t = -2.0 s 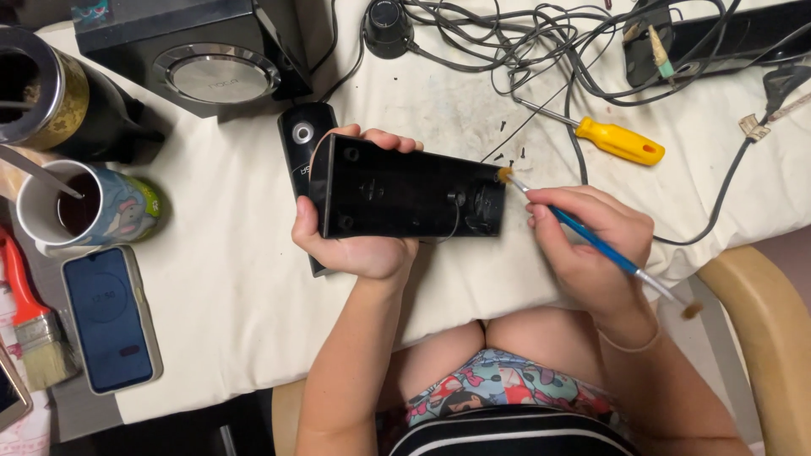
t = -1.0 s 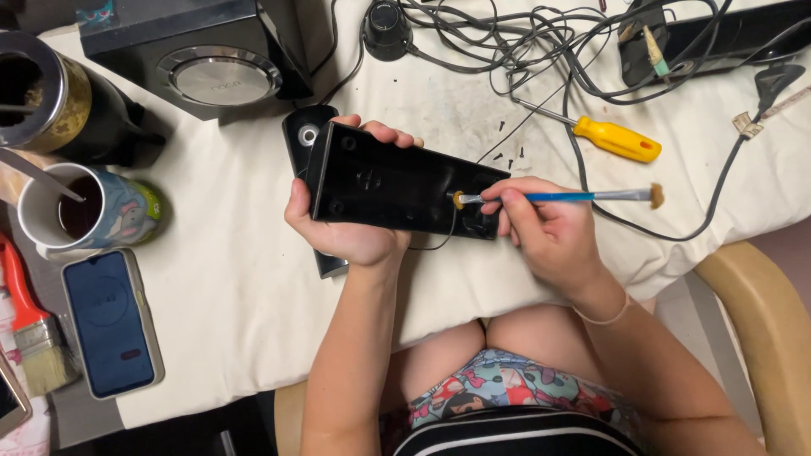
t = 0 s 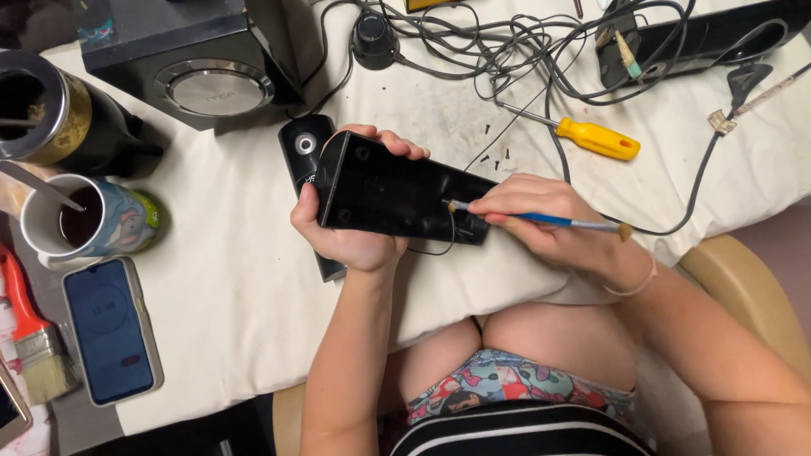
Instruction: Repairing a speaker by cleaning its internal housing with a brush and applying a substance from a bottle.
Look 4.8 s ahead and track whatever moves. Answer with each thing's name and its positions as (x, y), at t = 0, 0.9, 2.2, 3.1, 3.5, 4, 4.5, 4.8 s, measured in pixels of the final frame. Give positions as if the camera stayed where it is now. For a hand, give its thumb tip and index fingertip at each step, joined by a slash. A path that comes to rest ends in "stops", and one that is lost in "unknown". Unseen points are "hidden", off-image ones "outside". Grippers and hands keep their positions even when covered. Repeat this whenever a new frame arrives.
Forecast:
blue double-ended paintbrush: (539, 218) (604, 210) (550, 234) (544, 235) (532, 241) (541, 232) (498, 227) (508, 212)
left hand: (308, 188)/(371, 140) (299, 190)/(353, 134) (309, 192)/(368, 140) (308, 190)/(370, 140) (300, 185)/(358, 135) (304, 186)/(365, 138) (307, 182)/(377, 138) (305, 176)/(379, 135)
right hand: (491, 216)/(471, 210) (562, 195)/(550, 186) (511, 220)/(498, 214) (511, 216)/(480, 234) (498, 216)/(473, 233) (504, 200)/(484, 208) (454, 205)/(431, 227) (461, 184)/(439, 224)

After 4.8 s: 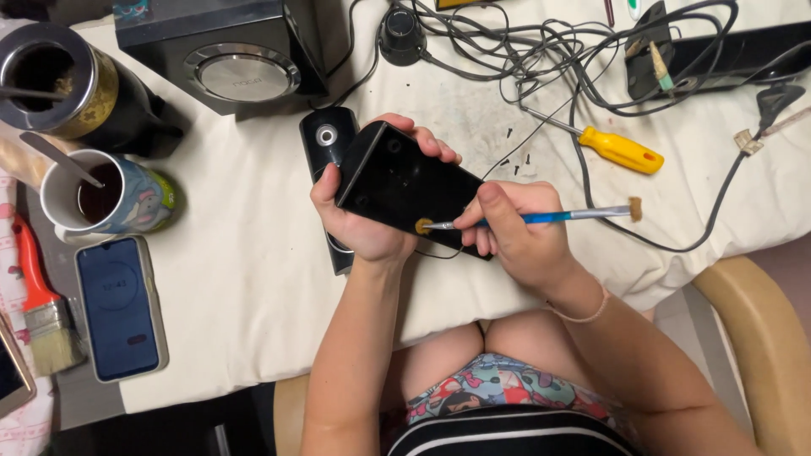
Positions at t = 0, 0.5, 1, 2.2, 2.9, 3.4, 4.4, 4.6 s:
black speaker housing shell: (413, 186) (397, 182) (395, 167) (410, 172) (406, 176) (403, 184) stops
blue double-ended paintbrush: (530, 218) (488, 222) (445, 239) (425, 220) (455, 244) (479, 233) (529, 246) (530, 267)
left hand: (330, 168)/(407, 130) (316, 155)/(400, 131) (316, 153)/(387, 108) (316, 157)/(386, 109) (310, 159)/(375, 109) (319, 160)/(393, 118) (311, 166)/(381, 117) (309, 165)/(373, 117)
right hand: (485, 186)/(458, 225) (436, 191)/(418, 214) (397, 217)/(386, 214) (411, 219)/(383, 196) (456, 246)/(437, 238) (483, 236)/(461, 232) (528, 233)/(505, 245) (530, 258)/(507, 266)

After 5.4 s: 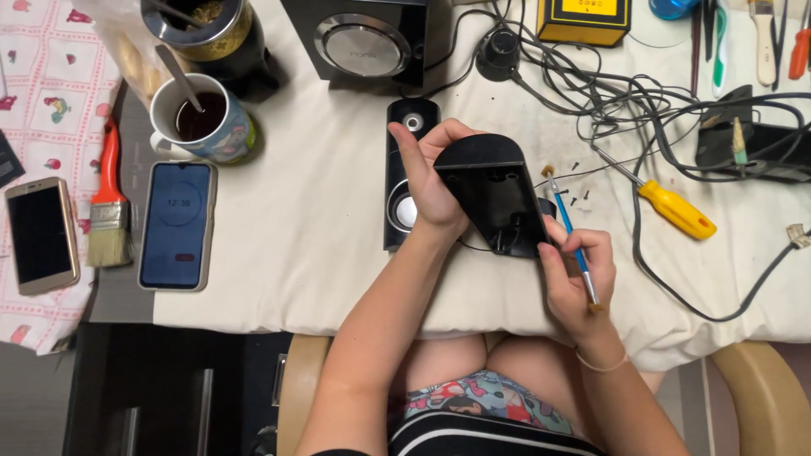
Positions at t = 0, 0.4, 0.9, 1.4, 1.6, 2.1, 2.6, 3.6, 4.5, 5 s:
black speaker housing shell: (494, 193) (501, 168) (483, 159) (496, 165) (495, 166) (498, 171) (503, 173) (511, 174) stops
blue double-ended paintbrush: (572, 238) (588, 218) (582, 259) (569, 252) (565, 246) (575, 251) (575, 247) (571, 246) (575, 278) (603, 286)
left hand: (393, 126)/(473, 153) (411, 137)/(542, 108) (406, 139)/(516, 126) (419, 141)/(538, 144) (422, 138)/(541, 148) (428, 135)/(548, 159) (431, 143)/(552, 158) (440, 144)/(563, 168) (434, 138)/(554, 157) (435, 145)/(556, 150)
right hand: (546, 248)/(567, 250) (565, 212)/(580, 228) (591, 265)/(566, 242) (586, 256)/(546, 244) (578, 255)/(541, 239) (588, 253)/(551, 237) (590, 250)/(553, 234) (521, 226)/(523, 210) (545, 244)/(520, 251) (608, 264)/(580, 255)

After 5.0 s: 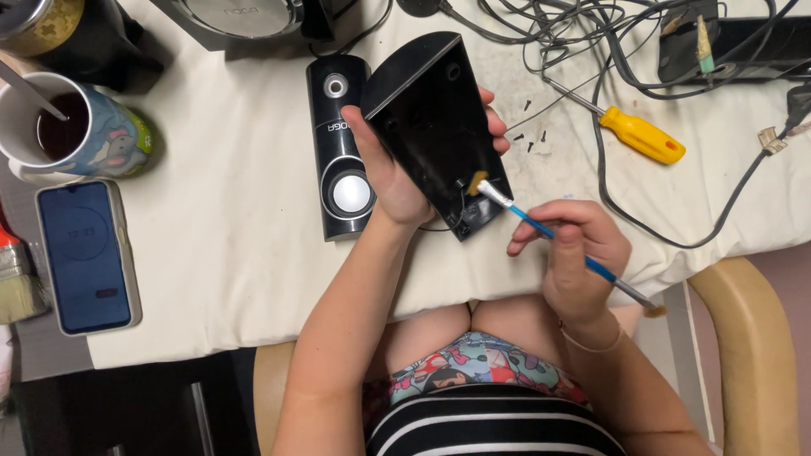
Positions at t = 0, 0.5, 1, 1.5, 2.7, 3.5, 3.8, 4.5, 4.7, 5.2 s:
black speaker housing shell: (437, 129) (431, 125) (427, 125) (438, 129) (469, 146) (481, 143) (478, 144) (455, 130) (449, 128) (483, 134)
blue double-ended paintbrush: (564, 246) (524, 239) (526, 264) (534, 262) (524, 273) (513, 270) (529, 294) (631, 240) (560, 267) (552, 254)
left hand: (343, 115)/(488, 96) (332, 109)/(478, 91) (325, 116)/(467, 89) (337, 119)/(482, 97) (391, 126)/(518, 122) (407, 124)/(525, 121) (402, 134)/(522, 124) (362, 111)/(505, 102) (354, 124)/(496, 92) (410, 143)/(512, 95)
right hand: (566, 221)/(537, 212) (513, 231)/(494, 216) (511, 247)/(489, 247) (521, 251)/(503, 241) (513, 265)/(490, 257) (497, 257)/(480, 247) (513, 286)/(494, 282) (592, 251)/(575, 250) (561, 274)/(549, 271) (556, 262)/(520, 226)

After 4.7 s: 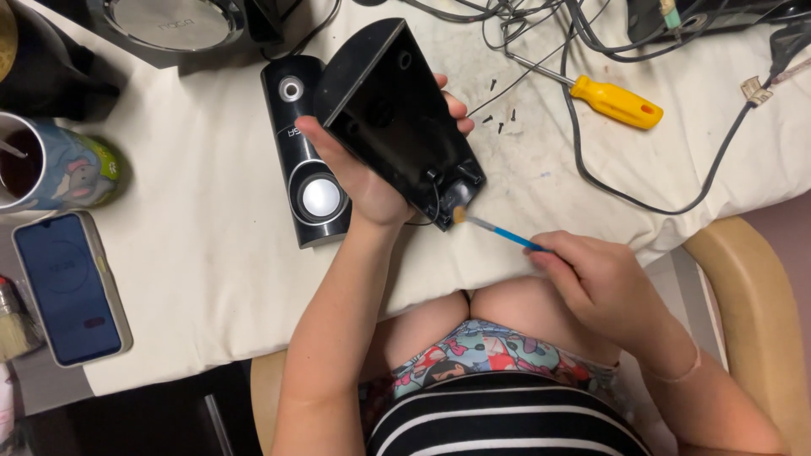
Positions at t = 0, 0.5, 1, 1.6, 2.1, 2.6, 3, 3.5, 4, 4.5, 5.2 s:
black speaker housing shell: (398, 122) (434, 124) (432, 123) (400, 114) (389, 110) (402, 113) (373, 112) (373, 107) (359, 119) (376, 127) (398, 137)
blue double-ended paintbrush: (539, 250) (532, 236) (521, 249) (584, 236) (566, 236) (550, 238) (514, 218) (490, 200) (482, 178) (445, 153) (448, 164)
left hand: (297, 130)/(442, 78) (357, 143)/(463, 78) (349, 141)/(459, 81) (292, 119)/(424, 64) (278, 114)/(426, 69) (298, 117)/(442, 71) (263, 105)/(408, 71) (266, 94)/(409, 66) (250, 80)/(385, 73) (271, 69)/(419, 96) (296, 78)/(446, 96)
right hand: (540, 257)/(529, 254) (538, 244)/(496, 212) (535, 261)/(491, 233) (558, 246)/(564, 227) (505, 212)/(487, 214) (485, 232)/(473, 234) (492, 206)/(489, 205) (471, 173)/(460, 176) (457, 181)/(444, 192) (411, 137)/(406, 153) (419, 149)/(415, 151)

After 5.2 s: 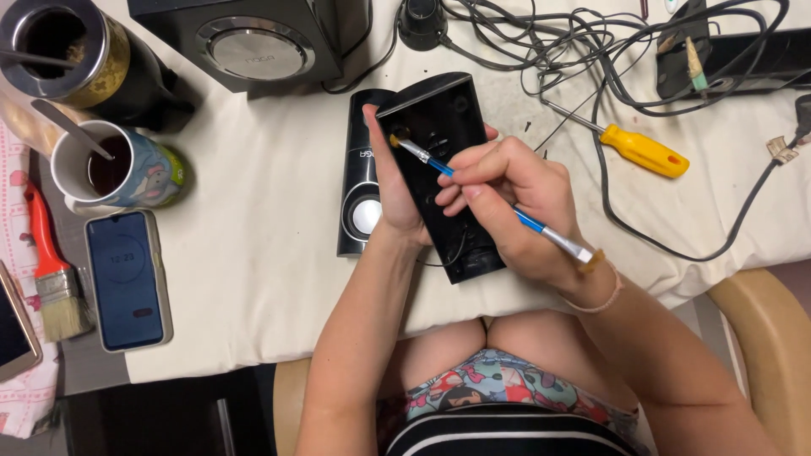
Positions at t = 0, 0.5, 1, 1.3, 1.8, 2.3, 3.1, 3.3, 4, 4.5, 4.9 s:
black speaker housing shell: (444, 171) (434, 166) (444, 173) (437, 170) (430, 167) (430, 162) (432, 167) (428, 166) (417, 162) stops
blue double-ended paintbrush: (492, 199) (496, 231) (538, 255) (524, 251) (512, 228) (528, 245) (544, 258) (536, 250) (521, 258) (540, 267) (539, 266)
left hand: (360, 114)/(490, 139) (352, 121)/(482, 129) (366, 121)/(491, 142) (356, 118)/(483, 137) (344, 121)/(472, 126) (343, 127)/(468, 122) (347, 141)/(490, 132) (347, 145)/(472, 138) (336, 133)/(456, 133) (338, 138)/(459, 134) (331, 141)/(456, 136)
right hand: (467, 184)/(462, 185) (472, 206)/(462, 213) (511, 249)/(498, 261) (493, 233)/(486, 246) (494, 205)/(480, 208) (492, 236)/(463, 221) (509, 255)/(484, 256) (507, 229)/(480, 233) (494, 238)/(472, 250) (512, 250)/(488, 261) (520, 246)/(491, 252)

